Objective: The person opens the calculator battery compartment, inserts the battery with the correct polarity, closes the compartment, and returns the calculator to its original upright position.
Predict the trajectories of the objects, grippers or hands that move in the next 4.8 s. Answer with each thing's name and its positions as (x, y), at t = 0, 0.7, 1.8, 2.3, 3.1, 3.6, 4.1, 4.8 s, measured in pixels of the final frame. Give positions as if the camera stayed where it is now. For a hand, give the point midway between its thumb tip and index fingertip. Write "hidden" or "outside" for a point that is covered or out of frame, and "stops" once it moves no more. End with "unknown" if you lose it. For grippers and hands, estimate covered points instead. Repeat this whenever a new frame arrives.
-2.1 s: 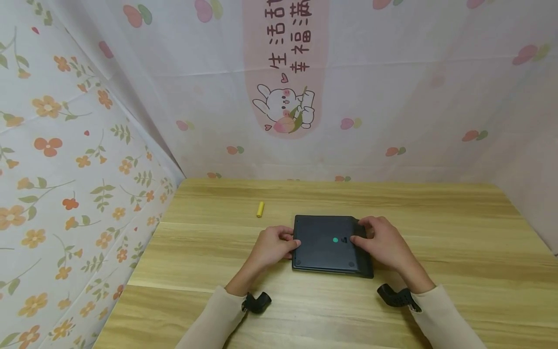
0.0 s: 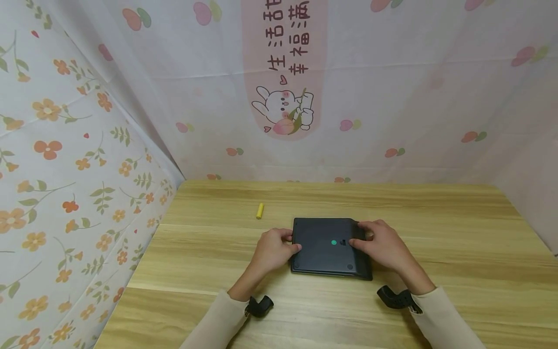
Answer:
right hand: (358, 234) (358, 234) (358, 234) (358, 234) (358, 234) (358, 233) (355, 232) (349, 247)

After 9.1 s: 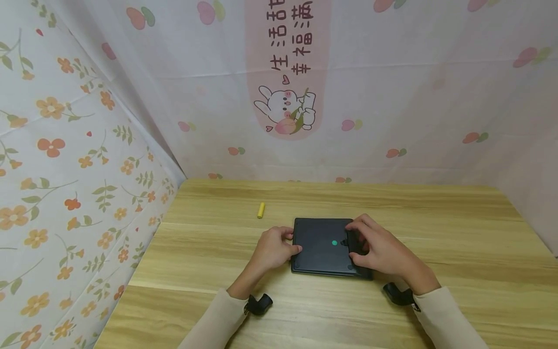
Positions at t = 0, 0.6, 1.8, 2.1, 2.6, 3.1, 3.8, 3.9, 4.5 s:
black battery cover: (353, 241) (354, 242) (358, 239) (361, 239) (365, 238) (372, 237) (384, 235) (386, 235) (395, 235)
right hand: (351, 243) (352, 244) (358, 241) (361, 240) (367, 240) (372, 240) (384, 240) (387, 240) (395, 240)

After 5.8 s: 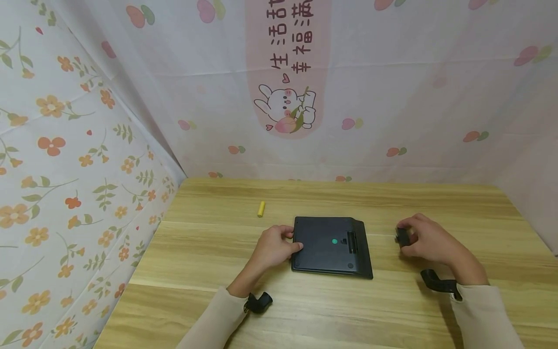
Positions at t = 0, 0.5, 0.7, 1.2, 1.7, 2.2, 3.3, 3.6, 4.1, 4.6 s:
right hand: (404, 241) (405, 242) (405, 242) (405, 242) (404, 242) (404, 243) (397, 226) (384, 228) (357, 222) (330, 212)

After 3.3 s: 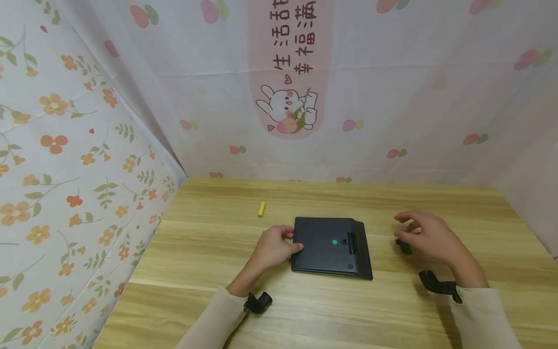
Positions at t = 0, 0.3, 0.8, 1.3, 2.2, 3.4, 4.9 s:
left hand: (302, 240) (302, 240) (302, 240) (301, 240) (302, 241) (298, 251) (304, 246)
right hand: (397, 227) (384, 229) (357, 223) (331, 213) (289, 206) (265, 202) (264, 212)

